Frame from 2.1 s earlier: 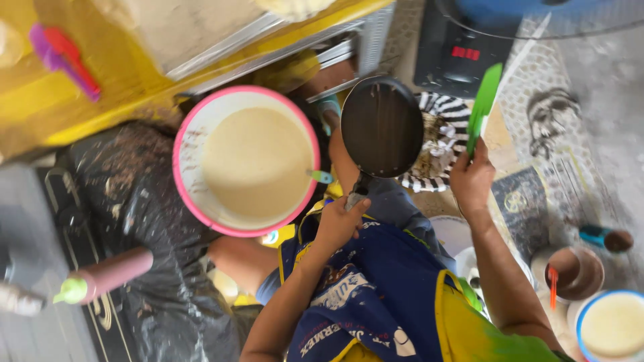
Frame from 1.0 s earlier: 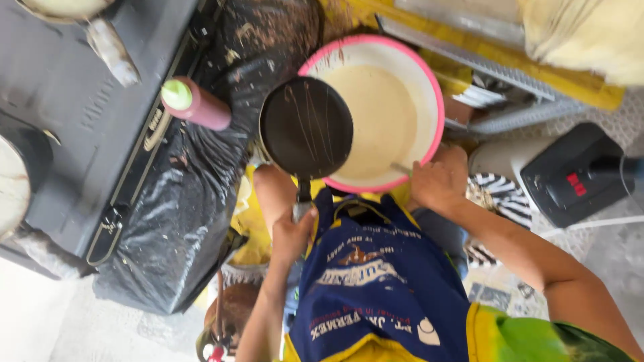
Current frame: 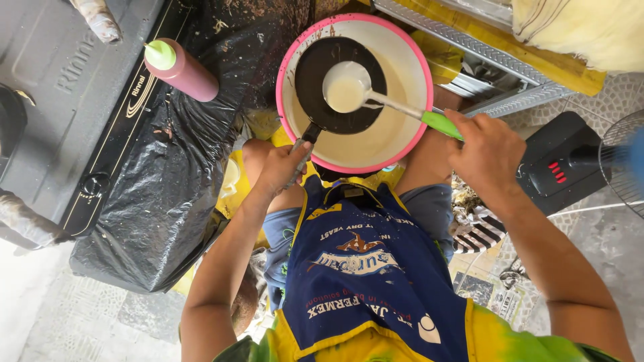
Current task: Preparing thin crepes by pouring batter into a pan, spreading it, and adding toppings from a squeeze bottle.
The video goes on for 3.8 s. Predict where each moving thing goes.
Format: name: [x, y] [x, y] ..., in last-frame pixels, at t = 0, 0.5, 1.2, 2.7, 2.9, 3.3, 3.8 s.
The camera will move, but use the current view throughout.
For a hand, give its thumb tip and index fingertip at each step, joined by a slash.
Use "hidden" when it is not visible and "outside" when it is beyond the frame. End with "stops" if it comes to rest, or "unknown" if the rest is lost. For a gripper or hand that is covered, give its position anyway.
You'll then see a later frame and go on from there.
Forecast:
black crepe pan with wrapped handle: [337, 85] [313, 73] [359, 97] [370, 95] [343, 88] [354, 94] [335, 71]
ladle with green handle: [394, 105] [387, 56] [405, 90] [436, 76] [432, 98] [394, 147] [386, 154]
left hand: [309, 142]/[308, 158] [297, 147]/[310, 163] [334, 140]/[328, 158] [334, 166]/[329, 178] [312, 163]/[293, 163] [306, 158]/[289, 159] [314, 157]/[301, 155]
right hand: [461, 138]/[451, 115] [448, 101]/[438, 76] [449, 132]/[448, 110] [477, 134]/[481, 108] [467, 145]/[472, 124] [411, 165]/[408, 162] [385, 157]/[391, 142]

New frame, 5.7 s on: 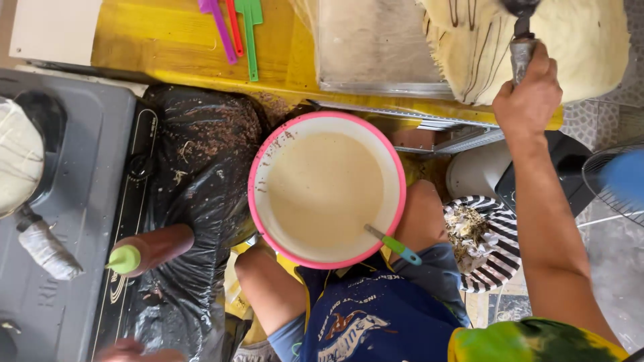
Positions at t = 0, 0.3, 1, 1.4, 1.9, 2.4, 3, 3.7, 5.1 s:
black crepe pan with wrapped handle: [520, 5] [475, 10] [90, 247] outside [325, 214] [360, 206] [173, 267] [286, 212] [302, 177]
ladle with green handle: [388, 242] [388, 242] [388, 242] [388, 242] [388, 242] [388, 242] [388, 242] [392, 210] [346, 218]
squeeze bottle with green cap: [152, 249] [152, 249] [143, 252] [138, 253] [368, 260] [407, 232] [235, 212] [160, 245] [160, 245]
right hand: [512, 82]/[542, 42] [517, 84]/[529, 46] [251, 283]/[251, 306] [146, 277]/[134, 236] [350, 295]/[332, 228] [395, 249]/[391, 200] [234, 232]/[235, 189] [411, 189]/[410, 182] [423, 214]/[406, 203]

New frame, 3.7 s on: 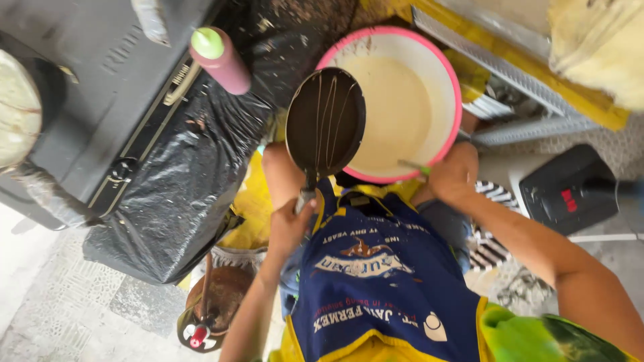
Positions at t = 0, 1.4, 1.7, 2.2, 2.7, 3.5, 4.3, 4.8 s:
black crepe pan with wrapped handle: [325, 121] [364, 92] [368, 63] [414, 124] [435, 118] [391, 104] [393, 115] [402, 103]
ladle with green handle: [417, 167] [443, 82] [444, 114] [455, 123] [475, 119] [454, 144] [422, 173] hidden
left hand: [317, 201]/[307, 219] [331, 162]/[344, 175] [360, 154]/[364, 160] [376, 168]/[366, 178] [386, 188]/[379, 196] [347, 176]/[329, 168] [339, 170]/[332, 161] [319, 163]/[317, 160]
right hand: [440, 156]/[441, 151] [496, 129]/[492, 106] [502, 159]/[495, 139] [480, 166]/[486, 143] [508, 171]/[516, 148] [480, 175]/[480, 160] [434, 186]/[429, 175] [153, 193]/[168, 188]

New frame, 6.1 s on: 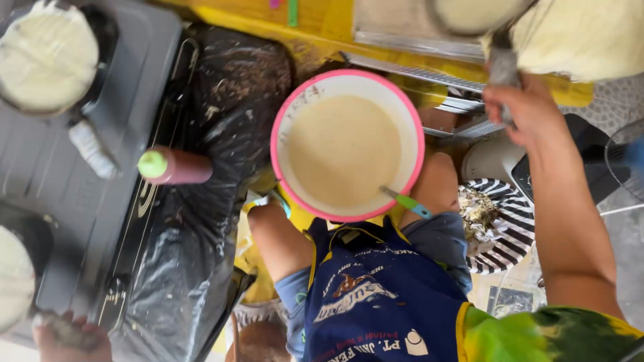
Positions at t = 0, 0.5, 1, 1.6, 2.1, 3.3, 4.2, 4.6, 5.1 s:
black crepe pan with wrapped handle: [481, 10] [501, 5] [433, 3] [74, 320] [281, 188] [67, 323] [323, 149] [317, 142] [299, 136]
black crepe pan with wrapped handle: [8, 277] outside stops
ladle with green handle: [401, 200] [401, 200] [401, 200] [401, 200] [401, 200] [401, 200] [419, 159] [380, 169] [352, 138]
squeeze bottle with green cap: [176, 167] [176, 167] [176, 167] [179, 164] [327, 204] [173, 180] stops
right hand: [488, 93]/[485, 80] [539, 62]/[554, 13] [431, 54]/[442, 34] [183, 191]/[190, 141] [305, 227]/[305, 179] [177, 205]/[169, 156] [466, 160]/[465, 157] [447, 179]/[431, 159] [425, 157]/[406, 137]

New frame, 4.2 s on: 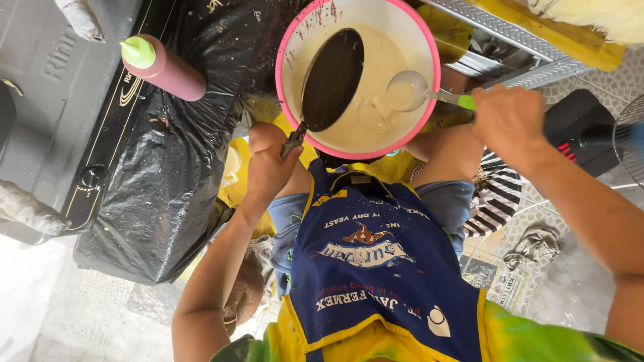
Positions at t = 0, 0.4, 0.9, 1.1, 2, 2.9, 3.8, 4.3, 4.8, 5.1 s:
black crepe pan with wrapped handle: [332, 79] [328, 68] [309, 56] [315, 43] [371, 79] [363, 84] [358, 72] [320, 64] outside outside
ladle with green handle: [438, 96] [400, 90] [384, 38] [383, 60] [430, 67] [429, 69] [395, 142] [404, 143] [414, 145] [414, 145]
left hand: [299, 150]/[282, 156] [299, 127]/[292, 146] [288, 130]/[300, 147] [317, 136]/[327, 146] [338, 153]/[333, 164] [329, 152]/[321, 162] [307, 144]/[298, 144] [313, 141]/[307, 157] outside outside
right hand: [484, 108]/[482, 106] [463, 120]/[452, 95] [448, 89]/[435, 58] [453, 106]/[436, 80] [466, 126]/[470, 98] [458, 124]/[467, 99] [392, 138]/[405, 133] outside/[95, 11] outside outside

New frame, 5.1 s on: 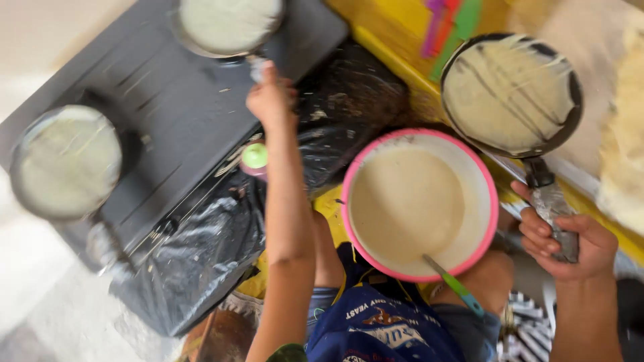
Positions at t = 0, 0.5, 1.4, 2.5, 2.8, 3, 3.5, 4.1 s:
black crepe pan with wrapped handle: [511, 96] outside [328, 110] [423, 244] [425, 240] [408, 227] [117, 232] [385, 212]
ladle with green handle: [451, 282] [451, 282] [451, 282] [451, 282] [451, 282] [451, 282] [451, 282] [456, 261]
squeeze bottle with green cap: [255, 160] [255, 160] hidden [475, 275] [496, 301] [489, 257] [263, 150] [271, 157]
left hand: [266, 64]/[277, 80] [334, 143]/[374, 154] [413, 264]/[400, 229] [387, 306]/[375, 311] [388, 302]/[375, 310] [370, 298]/[358, 306] [234, 331]/[241, 335] [348, 274]/[330, 270]
right hand: [559, 219]/[513, 190] outside [411, 226]/[378, 235] [443, 279]/[469, 245] [457, 291]/[485, 264] [452, 246]/[487, 227] [254, 172]/[274, 130] [473, 268]/[474, 270]

